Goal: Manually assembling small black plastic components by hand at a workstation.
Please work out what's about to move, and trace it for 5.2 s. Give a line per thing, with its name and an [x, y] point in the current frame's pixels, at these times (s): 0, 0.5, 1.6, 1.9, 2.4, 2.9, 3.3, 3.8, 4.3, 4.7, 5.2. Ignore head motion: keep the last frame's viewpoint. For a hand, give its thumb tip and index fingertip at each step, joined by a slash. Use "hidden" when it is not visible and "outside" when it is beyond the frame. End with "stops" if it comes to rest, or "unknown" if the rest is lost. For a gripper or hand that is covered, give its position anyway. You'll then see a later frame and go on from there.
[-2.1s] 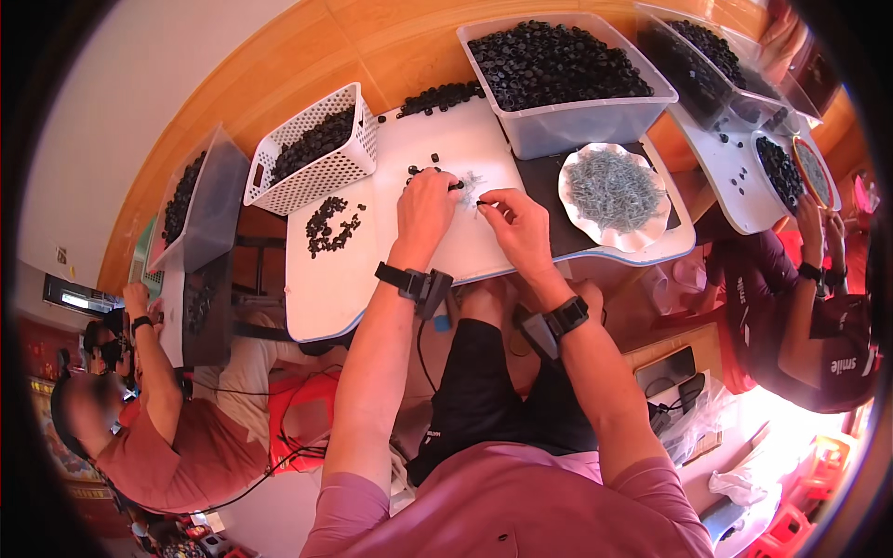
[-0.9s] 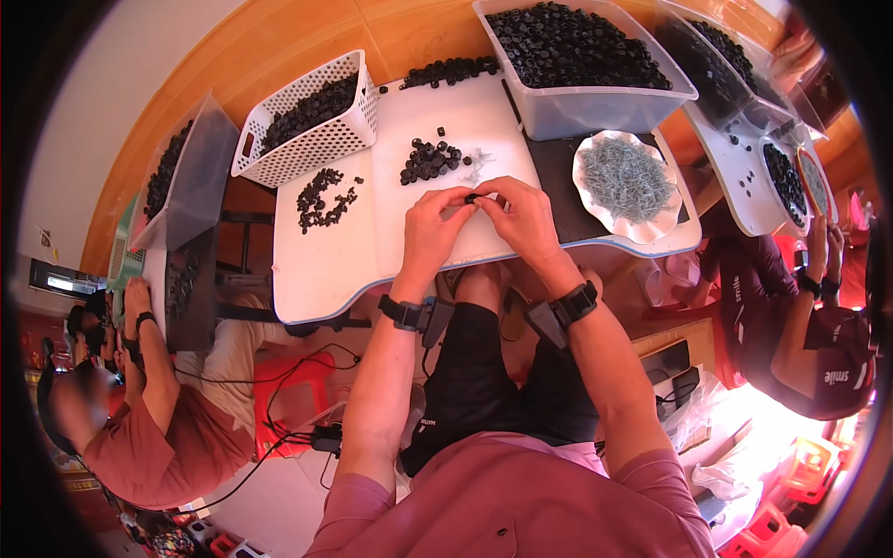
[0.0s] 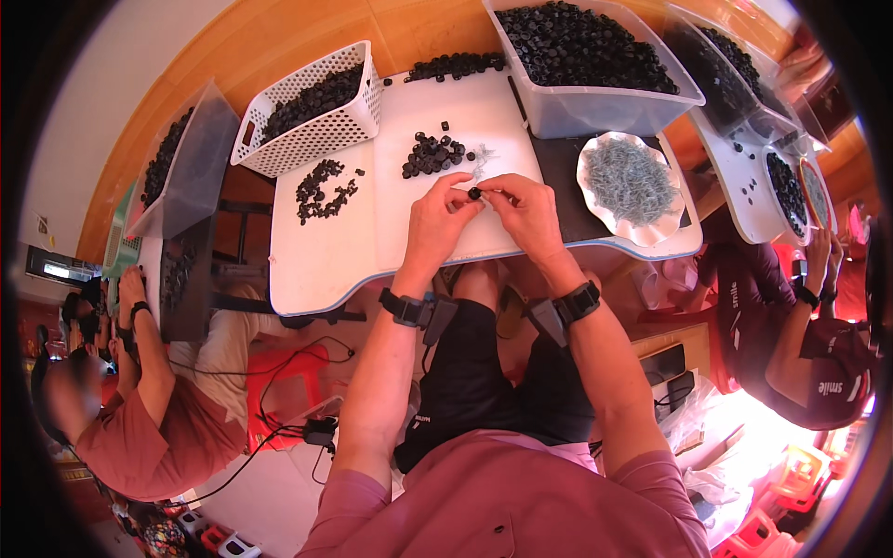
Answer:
left hand: [476, 203]/[470, 184] [472, 203]/[468, 187] [473, 201]/[466, 189] [473, 202]/[466, 192] [469, 198]/[469, 187] [469, 196]/[470, 190] [467, 196]/[466, 191] [327, 105]/[307, 88] [431, 180]/[426, 165] [443, 172]/[440, 159] [464, 196]/[462, 183]
right hand: [487, 192]/[483, 184] [485, 193]/[481, 184] [486, 195]/[481, 189] [486, 198]/[480, 190] [482, 196]/[475, 181] [509, 178]/[508, 168] [490, 191]/[495, 182] [494, 181]/[494, 180] [492, 181]/[494, 179] [490, 182]/[492, 180] [486, 182]/[486, 177]

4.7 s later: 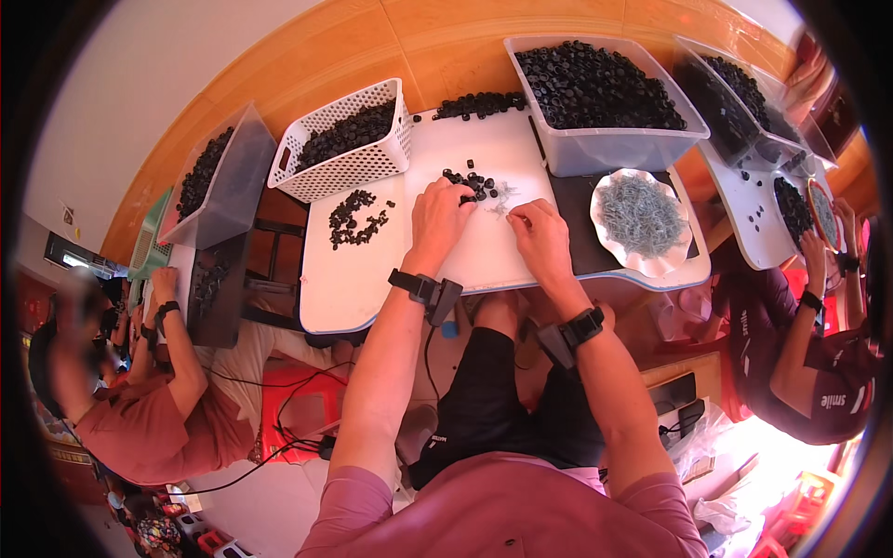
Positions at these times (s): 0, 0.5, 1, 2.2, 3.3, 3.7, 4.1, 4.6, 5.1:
small black plastic insert: hidden [491, 221] [491, 222] [495, 229] [499, 227] [511, 213] [507, 213] [503, 222] hidden
black plastic cap: hidden hidden hidden hidden hidden hidden [465, 205] [494, 229] [495, 230]
left hand: [472, 206]/[469, 194] [491, 230]/[489, 217] [491, 234]/[487, 220] [498, 234]/[491, 221] [501, 236]/[495, 223] [481, 219]/[474, 203] [477, 208]/[468, 191] [499, 237]/[490, 221] [501, 236]/[492, 220]

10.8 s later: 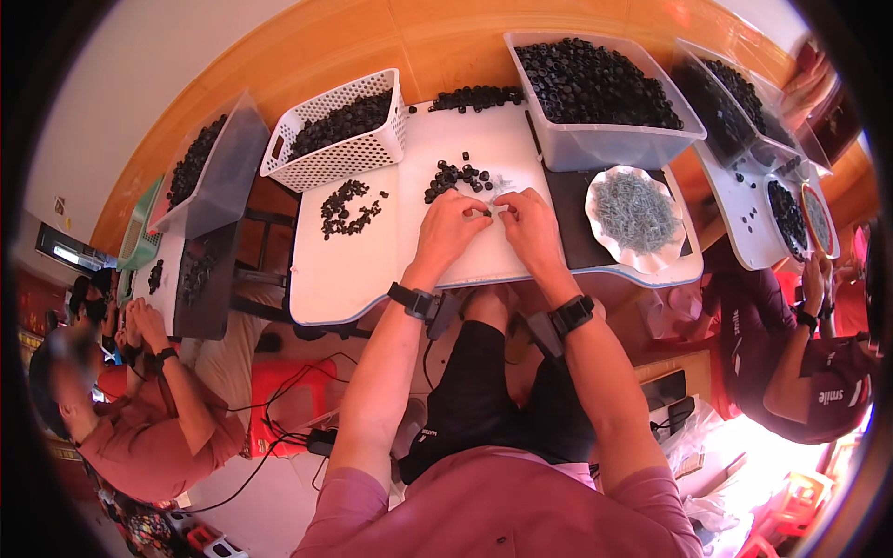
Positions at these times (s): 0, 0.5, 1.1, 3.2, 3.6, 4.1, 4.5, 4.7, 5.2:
small black plastic insert: [487, 213] [472, 217] [479, 223] [482, 224] [482, 218] [489, 221] [502, 202] stops
left hand: [489, 223]/[483, 203] [475, 226]/[472, 212] [482, 230]/[476, 218] [483, 230]/[480, 217] [483, 227]/[479, 215] [485, 229]/[484, 216] [474, 194]/[480, 180] [479, 201]/[479, 187] [483, 207]/[479, 191]
right hand: [508, 213]/[501, 205] [505, 214]/[506, 208] [498, 219]/[497, 213] [491, 223]/[493, 220] [494, 220]/[493, 217] [492, 222]/[491, 213] [503, 210]/[502, 202] stops

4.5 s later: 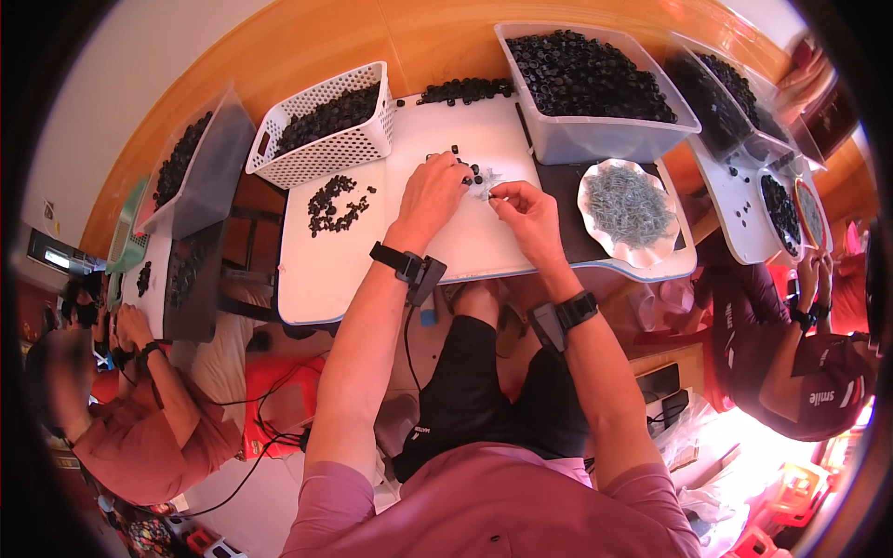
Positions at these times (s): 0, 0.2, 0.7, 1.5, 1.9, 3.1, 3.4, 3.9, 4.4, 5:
black plastic cap: hidden [471, 187] [469, 189] [477, 212] [479, 212] [478, 212] [478, 212] [478, 207] [476, 208] [369, 97]
left hand: [462, 187]/[468, 173] [467, 194]/[467, 180] [471, 200]/[468, 183] [483, 219]/[477, 201] [481, 218]/[475, 201] [480, 220]/[474, 205] [479, 218]/[474, 207] [476, 211]/[473, 205] [478, 213]/[475, 208] [382, 109]/[381, 92]
right hand: [493, 203]/[491, 195] [493, 203]/[491, 195] [494, 202]/[494, 193] [489, 214]/[487, 201] [489, 213]/[488, 202] [488, 210]/[488, 204] [488, 211]/[487, 205] [489, 212]/[485, 201] [500, 201]/[498, 195] [512, 196]/[509, 189]

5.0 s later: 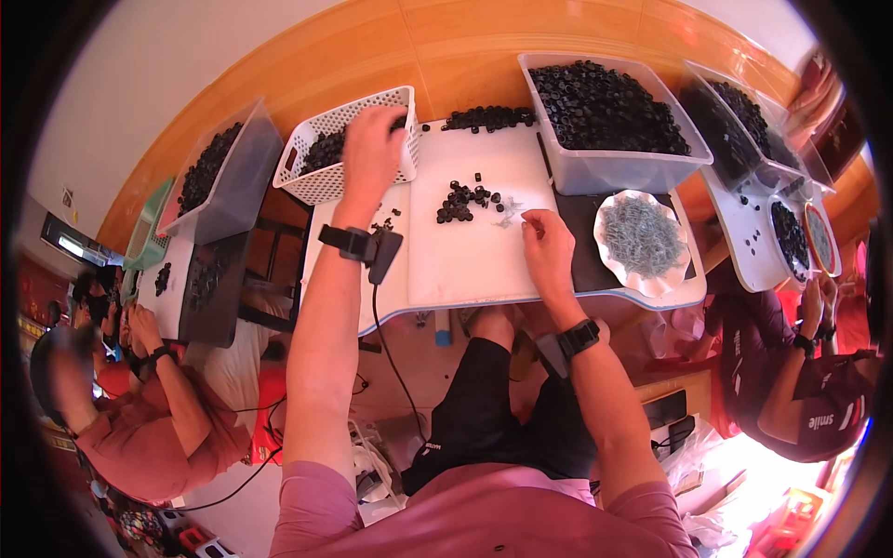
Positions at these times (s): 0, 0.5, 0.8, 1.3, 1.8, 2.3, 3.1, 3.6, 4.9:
small black plastic insert: hidden hidden hidden hidden hidden hidden hidden [494, 216] [490, 238]
left hand: [411, 135]/[411, 118] [488, 201]/[489, 196] [480, 233]/[481, 222] [490, 242]/[484, 229] [486, 239]/[483, 229] [492, 242]/[486, 227] [494, 215]/[489, 200] [495, 225]/[492, 212] [491, 243]/[489, 230]
right hand: [531, 225]/[529, 218] [528, 225]/[525, 220] [525, 226]/[521, 220] [520, 228]/[519, 222] [516, 229]/[517, 225] [513, 231]/[510, 225] [528, 217]/[528, 214] [517, 224]/[519, 221] [499, 237]/[501, 232]

